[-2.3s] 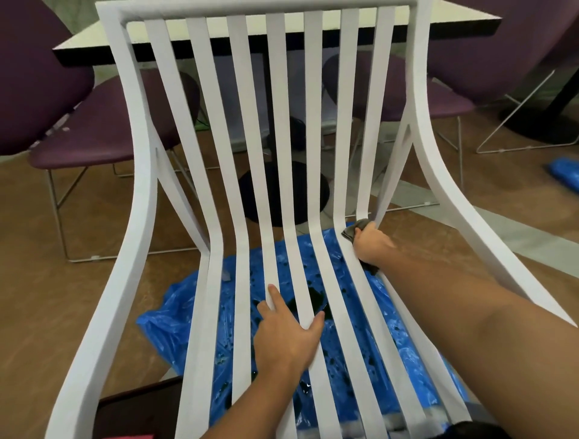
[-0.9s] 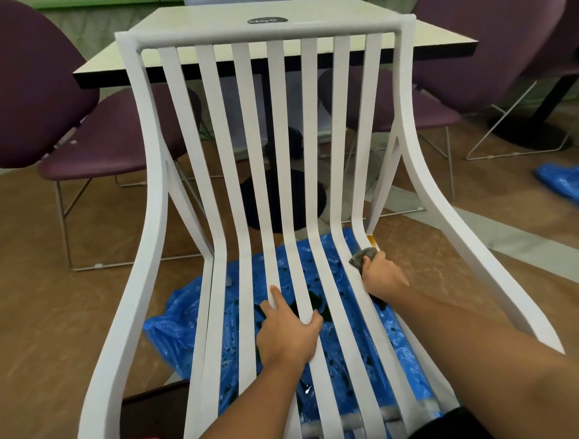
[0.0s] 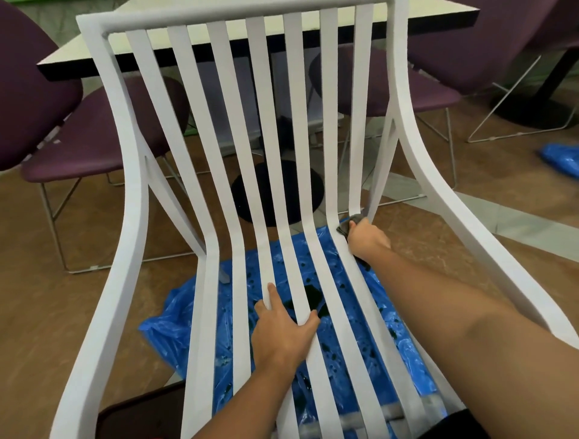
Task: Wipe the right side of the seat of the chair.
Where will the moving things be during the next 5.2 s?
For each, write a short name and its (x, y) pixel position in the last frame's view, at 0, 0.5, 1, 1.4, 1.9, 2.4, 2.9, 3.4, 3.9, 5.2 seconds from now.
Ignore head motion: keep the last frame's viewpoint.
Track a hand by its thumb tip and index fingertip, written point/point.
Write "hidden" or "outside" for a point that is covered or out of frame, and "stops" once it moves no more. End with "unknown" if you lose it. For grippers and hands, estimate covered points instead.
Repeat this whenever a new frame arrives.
gray cleaning cloth: (350, 225) (356, 237) (378, 272) (378, 270) (357, 234) (364, 213) (510, 180) (440, 307) (427, 326) (443, 355)
right hand: (354, 220)/(361, 230) (366, 232)/(368, 241) (371, 273)/(385, 283) (374, 269)/(385, 278) (361, 228)/(365, 239) (390, 184)/(377, 191) (503, 148)/(498, 148) (443, 292)/(440, 297) (419, 300)/(410, 315) (438, 371)/(423, 357)

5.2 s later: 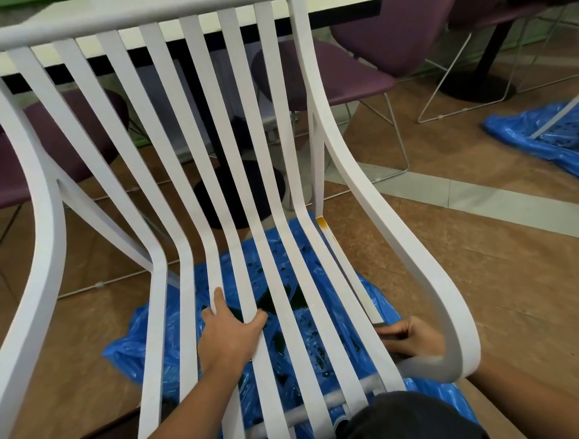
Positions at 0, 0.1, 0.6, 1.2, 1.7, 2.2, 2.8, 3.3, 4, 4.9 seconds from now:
gray cleaning cloth: (387, 333) (386, 336) (353, 278) (328, 237) (325, 229) (321, 229) (324, 233) (323, 228) (319, 221) (352, 274)
right hand: (383, 349)/(370, 338) (376, 333)/(362, 324) (342, 272)/(333, 269) (318, 229)/(317, 235) (318, 237)/(315, 227) (321, 236)/(317, 231) (323, 243)/(326, 234) (318, 226)/(331, 225) (317, 218)/(322, 231) (343, 291)/(347, 297)

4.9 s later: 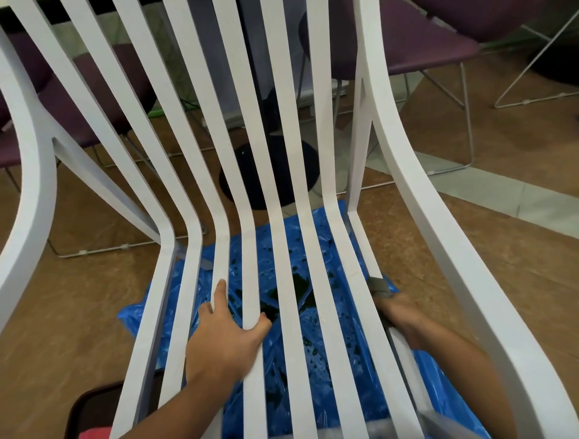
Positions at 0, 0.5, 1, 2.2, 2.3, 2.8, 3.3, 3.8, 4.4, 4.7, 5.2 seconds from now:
gray cleaning cloth: (381, 288) (371, 260) (366, 250) (351, 212) (351, 212) (356, 229) (378, 285) (372, 272) (354, 224) (370, 264) (400, 347)
right hand: (367, 306)/(370, 313) (360, 279)/(363, 287) (360, 266)/(360, 273) (337, 217)/(345, 225) (338, 220)/(344, 226) (347, 245)/(349, 247) (364, 301)/(370, 313) (362, 287)/(363, 292) (344, 233)/(347, 238) (359, 279)/(363, 287) (391, 365)/(386, 372)

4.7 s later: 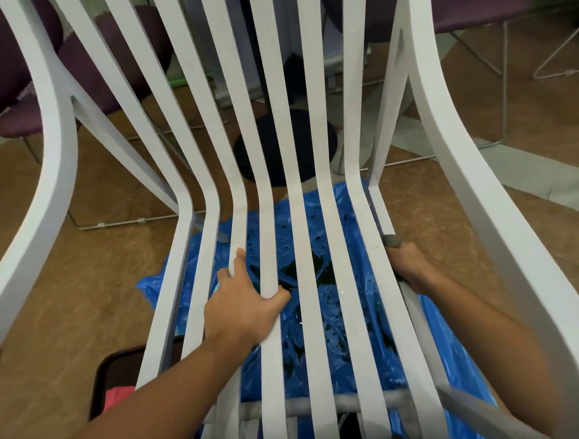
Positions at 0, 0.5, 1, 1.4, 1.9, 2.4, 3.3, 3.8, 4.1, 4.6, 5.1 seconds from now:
gray cleaning cloth: (391, 242) (422, 324) (559, 256) outside (355, 223) (379, 207) (368, 263) (356, 187) (358, 172) (317, 224) (233, 333)
left hand: (282, 287)/(240, 246) (283, 287)/(238, 246) (270, 277)/(256, 261) (261, 296)/(264, 287) (247, 321)/(242, 288) (250, 327)/(247, 283) (261, 370)/(260, 326) (263, 378)/(264, 320) (263, 378)/(262, 322) (265, 389)/(262, 328) (211, 319)/(233, 326)
right hand: (379, 257)/(382, 265) (410, 341)/(406, 347) (553, 226)/(548, 220) (550, 74)/outside (369, 237)/(371, 230) (383, 220)/(386, 219) (391, 277)/(377, 269) (362, 198)/(366, 199) (361, 178)/(366, 181) (375, 274)/(379, 261) (227, 293)/(221, 298)

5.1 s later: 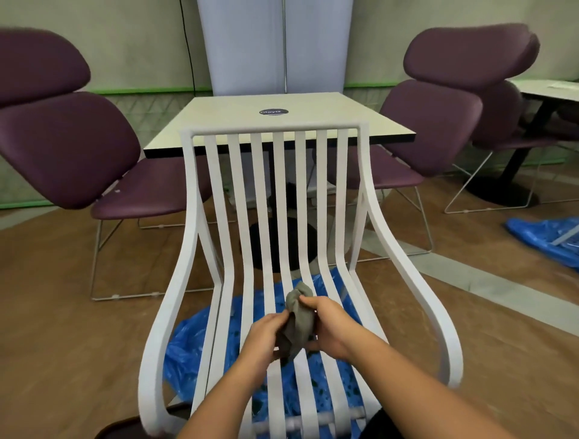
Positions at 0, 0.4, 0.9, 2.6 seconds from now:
gray cleaning cloth: (298, 322) (277, 328) (265, 305) outside
left hand: (288, 313)/(295, 321) (274, 320)/(273, 312) (236, 285)/(263, 291) outside
right hand: (298, 298)/(290, 306) (262, 313)/(278, 306) (283, 299)/(267, 287) outside

